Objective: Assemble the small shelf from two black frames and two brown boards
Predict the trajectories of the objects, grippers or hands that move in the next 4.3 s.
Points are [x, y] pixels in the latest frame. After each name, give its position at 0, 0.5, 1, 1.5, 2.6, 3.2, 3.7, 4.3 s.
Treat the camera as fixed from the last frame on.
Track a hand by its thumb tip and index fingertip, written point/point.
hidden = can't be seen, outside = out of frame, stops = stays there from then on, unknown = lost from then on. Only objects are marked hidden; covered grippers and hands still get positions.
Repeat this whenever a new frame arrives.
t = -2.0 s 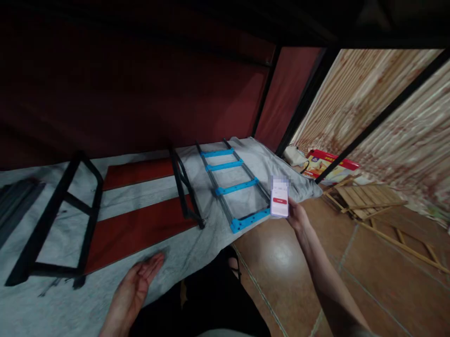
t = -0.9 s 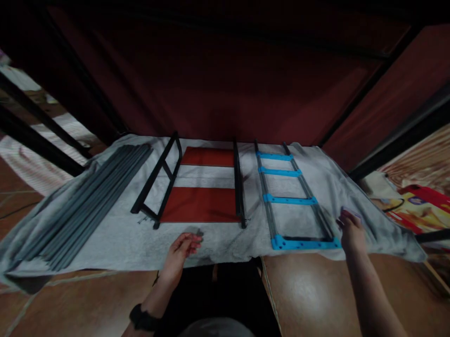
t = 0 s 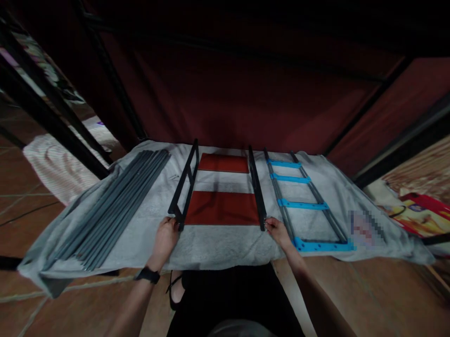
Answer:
black metal side frame: [188, 180] [187, 178] [189, 178] [192, 178] [197, 176] stops
black metal side frame: [256, 184] [257, 184] [257, 183] [258, 183] [263, 179] stops
left hand: [175, 225]/[180, 226] [176, 223]/[177, 225] [176, 220]/[175, 223] [178, 225]/[177, 222] [271, 206]/[272, 206] stops

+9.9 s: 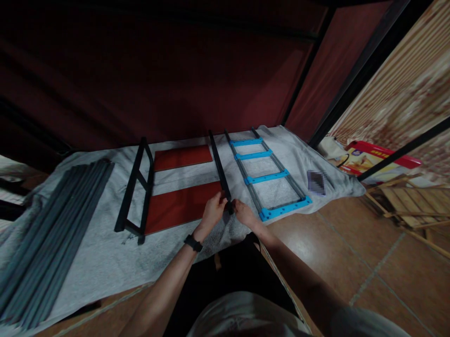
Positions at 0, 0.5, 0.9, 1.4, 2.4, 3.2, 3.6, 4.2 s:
black metal side frame: [139, 183] [139, 183] [139, 183] [138, 190] [127, 193] stops
left hand: [225, 200]/[228, 196] [216, 215]/[219, 209] [123, 247]/[127, 242] [133, 242]/[139, 241] [136, 242]/[138, 242] stops
right hand: [234, 208]/[229, 208] [235, 209]/[231, 209] [235, 210]/[231, 211] [201, 236]/[196, 232] [107, 219]/[114, 223] stops

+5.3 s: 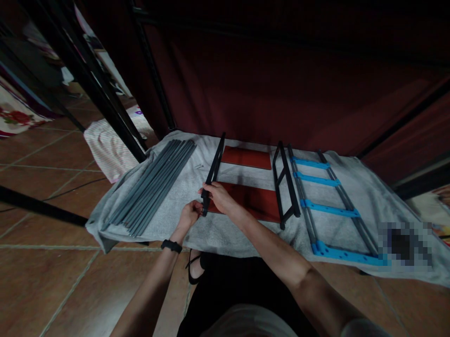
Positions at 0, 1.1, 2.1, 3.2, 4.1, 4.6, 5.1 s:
right hand: [201, 184]/[203, 188] [201, 185]/[202, 188] [201, 186]/[202, 189] [268, 228]/[265, 230] [290, 226]/[285, 223] [287, 222]/[284, 223] [287, 222]/[285, 224]

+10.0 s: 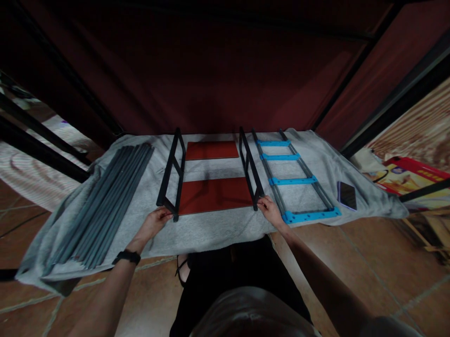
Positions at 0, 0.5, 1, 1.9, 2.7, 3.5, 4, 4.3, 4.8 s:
left hand: [175, 215]/[173, 217] [174, 214]/[172, 217] [175, 215]/[173, 216] [174, 215]/[171, 217] [173, 215]/[172, 217] [163, 185]/[165, 186] [174, 180]/[174, 179] stops
right hand: [259, 205]/[258, 206] [259, 205]/[258, 205] [258, 205]/[258, 206] [259, 205]/[258, 206] [259, 205]/[257, 206] [268, 176]/[264, 174] [208, 178]/[209, 177] [208, 179]/[210, 180] [207, 181]/[209, 181]

